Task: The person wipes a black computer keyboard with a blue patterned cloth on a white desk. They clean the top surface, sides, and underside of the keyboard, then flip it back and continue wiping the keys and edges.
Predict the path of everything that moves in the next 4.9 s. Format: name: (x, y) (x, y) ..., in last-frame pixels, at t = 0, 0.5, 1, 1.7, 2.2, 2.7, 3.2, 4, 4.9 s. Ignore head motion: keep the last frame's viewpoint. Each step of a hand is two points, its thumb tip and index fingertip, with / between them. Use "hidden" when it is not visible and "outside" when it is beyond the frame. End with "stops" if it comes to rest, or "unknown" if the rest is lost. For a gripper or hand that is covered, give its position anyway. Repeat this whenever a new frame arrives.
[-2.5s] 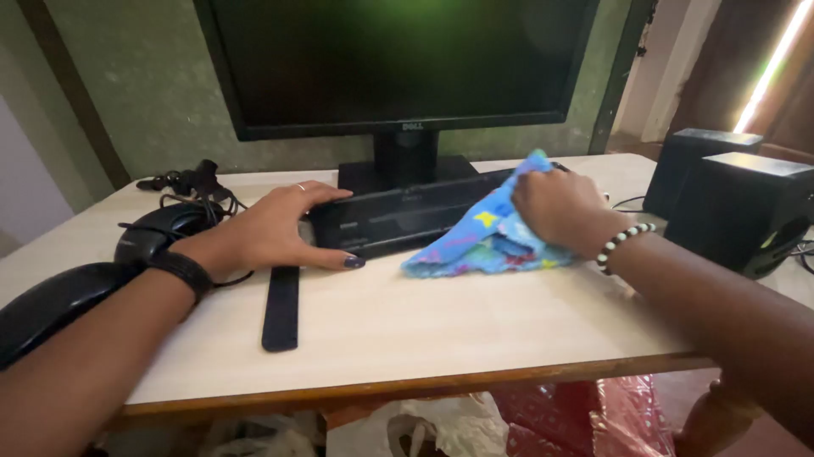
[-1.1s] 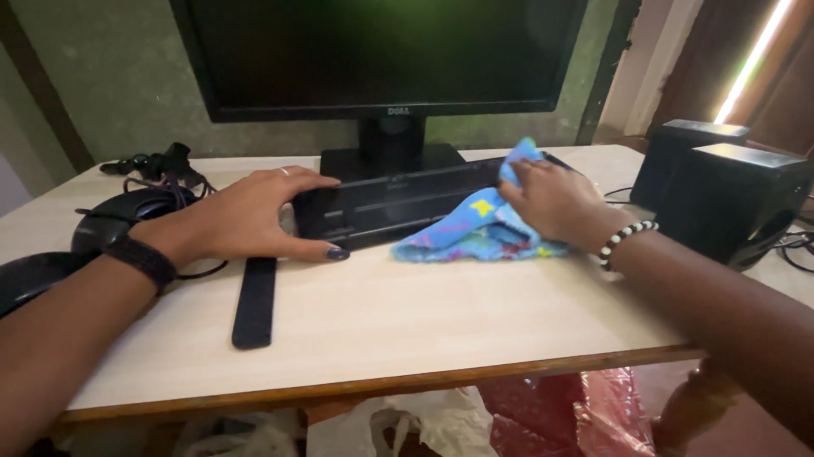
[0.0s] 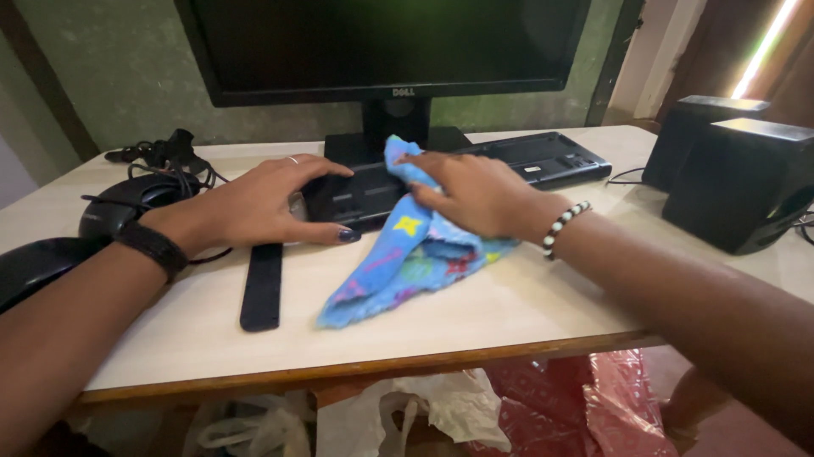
blue patterned cloth: (410, 251) (467, 214) (447, 229) (365, 302) (384, 270) (419, 227) (492, 191) (377, 268) (411, 219)
right hand: (416, 196)/(402, 158) (485, 166)/(494, 147) (470, 179)/(483, 158) (385, 229)/(370, 191) (399, 199)/(373, 181) (439, 176)/(445, 162) (517, 154)/(538, 159) (371, 212)/(351, 184) (435, 179)/(449, 167)

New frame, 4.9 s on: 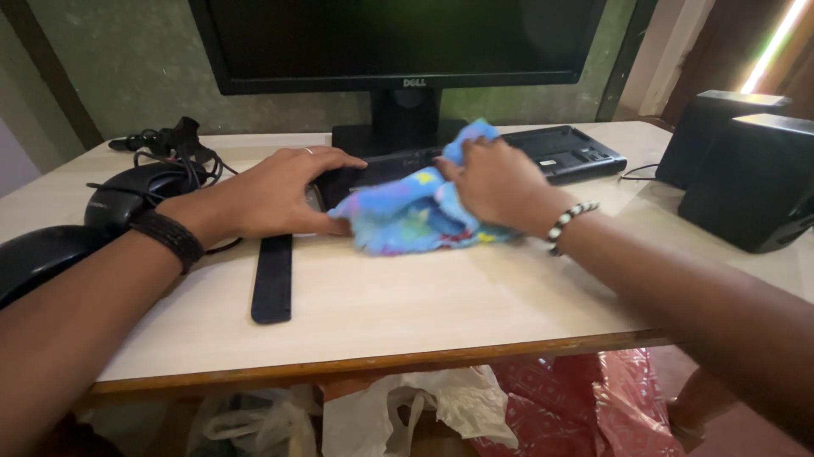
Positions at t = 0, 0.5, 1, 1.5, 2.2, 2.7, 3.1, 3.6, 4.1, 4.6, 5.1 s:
blue patterned cloth: (417, 211) (335, 263) (362, 278) (400, 272) (465, 207) (356, 254) (332, 269) (349, 257) (384, 286) (407, 269) (369, 256)
left hand: (356, 239)/(357, 166) (339, 232)/(361, 144) (342, 236)/(355, 139) (346, 234)/(355, 152) (351, 232)/(354, 161) (344, 224)/(354, 158) (335, 222)/(354, 154) (339, 227)/(351, 156) (343, 230)/(350, 140) (350, 237)/(346, 135) (347, 231)/(332, 101)
right hand: (443, 170)/(456, 159) (336, 207)/(337, 178) (357, 225)/(304, 201) (410, 219)/(374, 211) (495, 158)/(493, 160) (379, 183)/(382, 178) (339, 205)/(330, 201) (358, 187)/(338, 172) (377, 211)/(331, 202) (367, 190)/(341, 180) (365, 176)/(366, 165)

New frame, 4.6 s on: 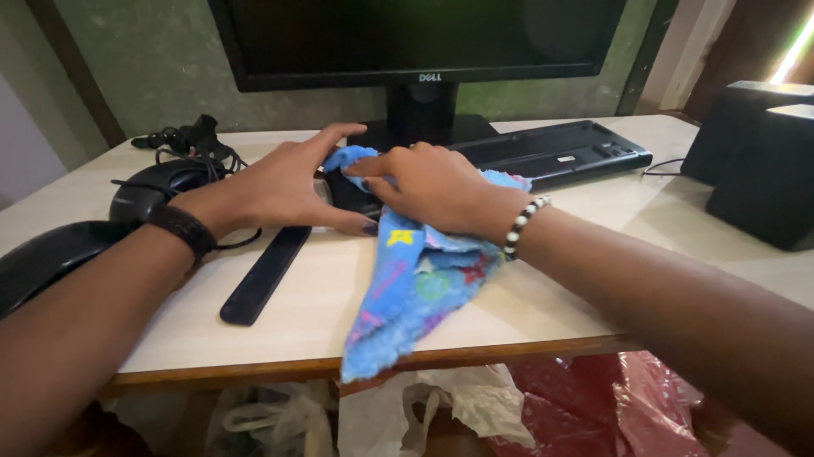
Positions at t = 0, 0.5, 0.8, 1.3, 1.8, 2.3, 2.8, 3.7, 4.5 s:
black keyboard: (490, 164) (490, 165) (497, 166) (491, 165) (486, 168) (493, 167) (459, 177) (470, 184) (476, 184)
blue patterned cloth: (420, 267) (382, 253) (395, 299) (428, 278) (511, 223) (563, 242) (590, 239) (524, 156) (573, 153)
left hand: (363, 235)/(359, 131) (359, 228)/(346, 96) (361, 231)/(341, 81) (368, 233)/(349, 99) (367, 230)/(368, 116) (398, 235)/(373, 141) (344, 227)/(342, 153) (381, 227)/(350, 160) (380, 227)/(351, 162)
right hand: (380, 186)/(354, 176) (378, 172)/(379, 162) (369, 201)/(348, 183) (389, 190)/(348, 168) (533, 160)/(541, 160) (499, 191)/(529, 145) (540, 243)/(479, 171) (489, 164)/(510, 175) (601, 154)/(586, 148)

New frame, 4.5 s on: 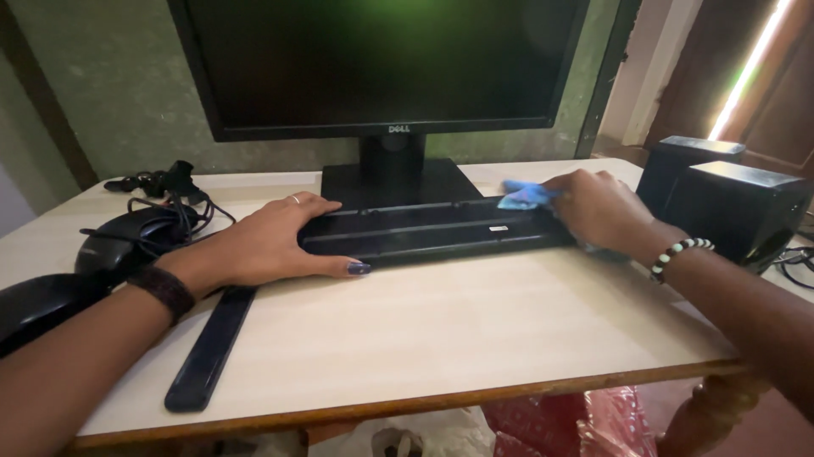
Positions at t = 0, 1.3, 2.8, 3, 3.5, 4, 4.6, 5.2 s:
black keyboard: (445, 231) (413, 229) (404, 238) stops
blue patterned cloth: (534, 199) (608, 165) (562, 226) (581, 233) (548, 235) (574, 219) (543, 205) (589, 243)
left hand: (353, 275)/(327, 210) (505, 238)/(496, 203) (544, 266)/(503, 226) (547, 268)/(495, 227) (544, 265)/(490, 221) (547, 263)/(495, 225) (546, 265)/(494, 224) (556, 263)/(503, 224)
right hand: (558, 201)/(545, 195) (616, 169)/(610, 141) (589, 242)/(581, 222) (589, 244)/(595, 223) (569, 254)/(548, 220) (563, 248)/(576, 227) (549, 216)/(549, 195) (572, 239)/(572, 235)

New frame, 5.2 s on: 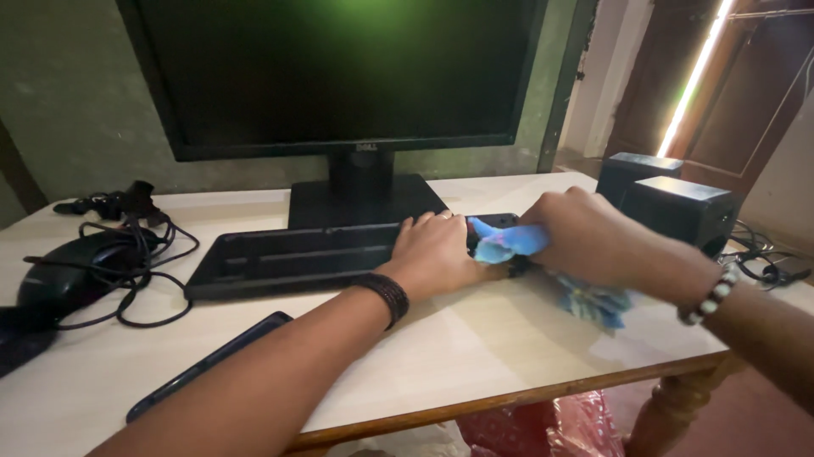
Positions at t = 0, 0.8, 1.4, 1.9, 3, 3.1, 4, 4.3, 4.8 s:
blue patterned cloth: (541, 256) (582, 260) (564, 249) (497, 224) (467, 215) (453, 211) (344, 244) (401, 246) (467, 226)
left hand: (512, 276)/(463, 240) (511, 282)/(466, 249) (515, 286)/(460, 245) (511, 280)/(480, 240) (290, 313)/(298, 231) (289, 308)/(294, 231) (278, 304)/(292, 237) (288, 301)/(290, 234) (295, 292)/(289, 236)
right hand: (525, 253)/(525, 249) (541, 239)/(548, 240) (530, 236)/(531, 209) (490, 240)/(488, 227) (484, 225)/(457, 213) (467, 221)/(443, 211) (306, 275)/(283, 260) (414, 278)/(375, 259) (458, 269)/(431, 227)

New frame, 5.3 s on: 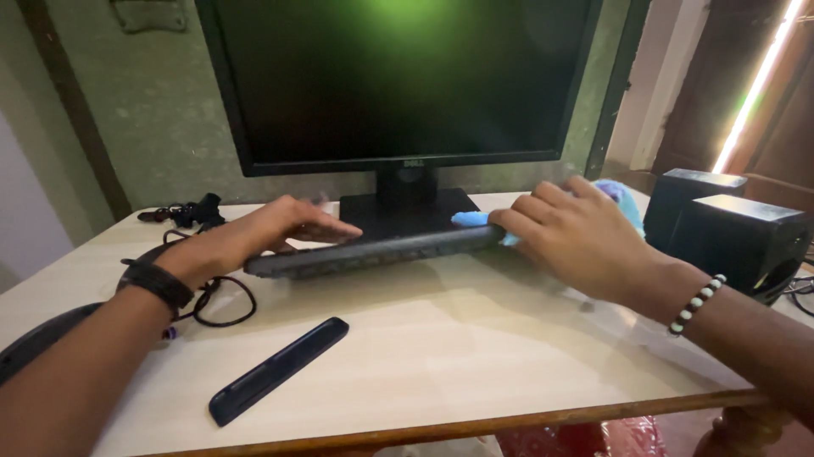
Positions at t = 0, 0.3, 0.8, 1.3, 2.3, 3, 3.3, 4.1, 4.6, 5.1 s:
black keyboard: (420, 245) (427, 231) (434, 229) (446, 228) (447, 229) (457, 231) (461, 229) (445, 230) (459, 230) (460, 236)
blue patterned cloth: (560, 213) (597, 170) (573, 176) (458, 198) (509, 262) (376, 284) (398, 283) (454, 270) (342, 294) (451, 277)
left hand: (321, 199)/(352, 230) (256, 141)/(344, 199) (300, 171)/(308, 200) (303, 182)/(308, 207) (312, 183)/(309, 207) (311, 189)/(320, 210) (315, 189)/(328, 208) (310, 181)/(315, 213) (313, 186)/(330, 213) (320, 188)/(340, 218)
right hand: (517, 246)/(492, 216) (526, 208)/(512, 180) (511, 191)/(498, 169) (420, 197)/(400, 171) (525, 172)/(519, 172) (355, 205)/(338, 179) (413, 209)/(390, 186) (471, 175)/(466, 180) (339, 216)/(342, 198) (477, 195)/(480, 195)

